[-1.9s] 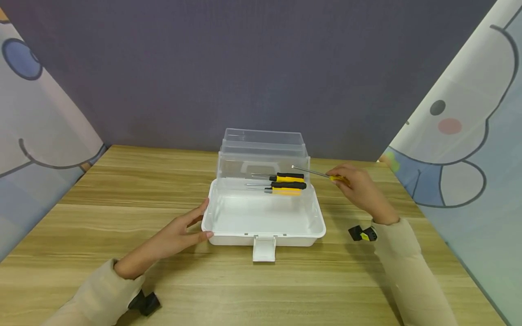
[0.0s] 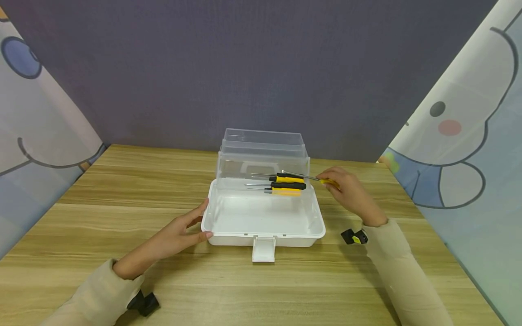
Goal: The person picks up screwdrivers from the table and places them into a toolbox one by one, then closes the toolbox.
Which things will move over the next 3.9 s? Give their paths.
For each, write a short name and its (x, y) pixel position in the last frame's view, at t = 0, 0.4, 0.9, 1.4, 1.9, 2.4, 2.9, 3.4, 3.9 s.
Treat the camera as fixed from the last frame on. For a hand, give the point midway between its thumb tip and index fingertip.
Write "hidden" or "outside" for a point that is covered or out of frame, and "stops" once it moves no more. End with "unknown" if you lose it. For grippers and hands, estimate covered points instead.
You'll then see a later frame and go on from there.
yellow-handled screwdriver: (311, 178) (308, 178) (305, 179) (302, 180) (298, 181) (293, 183) (284, 186) (279, 187) (279, 188)
right hand: (324, 183) (321, 183) (315, 185) (313, 185) (309, 187) (303, 188) (294, 191) (289, 190) (287, 192)

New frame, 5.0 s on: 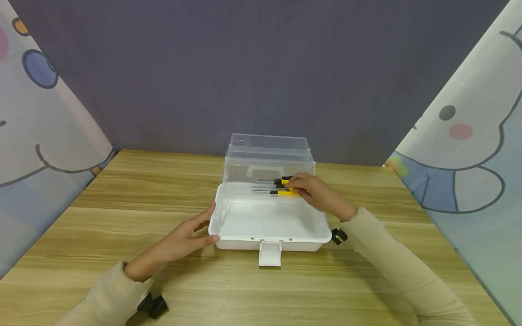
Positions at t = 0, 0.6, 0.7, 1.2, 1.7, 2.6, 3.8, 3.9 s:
right hand: (290, 192) (290, 193) (290, 193) (292, 192) (313, 188) (326, 185) (316, 194) (316, 194)

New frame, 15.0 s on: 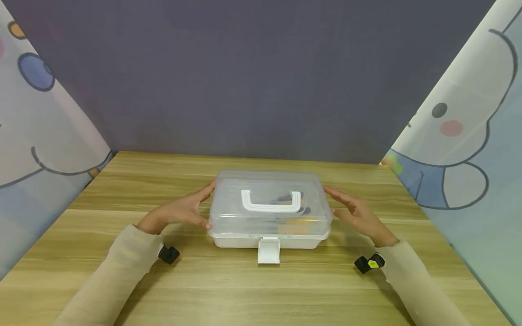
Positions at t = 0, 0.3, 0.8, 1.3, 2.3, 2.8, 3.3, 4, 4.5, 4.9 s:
right hand: (331, 202) (338, 197) (323, 221) (304, 247) (281, 275) (280, 271) (281, 268) (282, 272) (280, 266) (281, 256)

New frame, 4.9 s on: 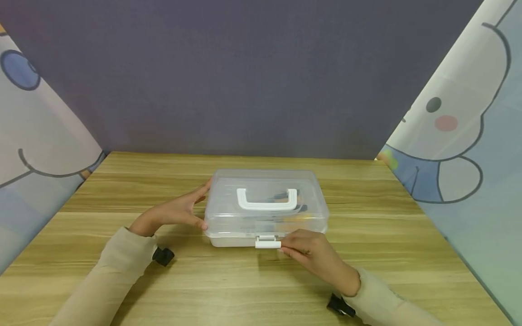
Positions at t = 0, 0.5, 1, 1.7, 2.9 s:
right hand: (278, 255) (279, 247) (276, 245) (275, 251) (270, 239)

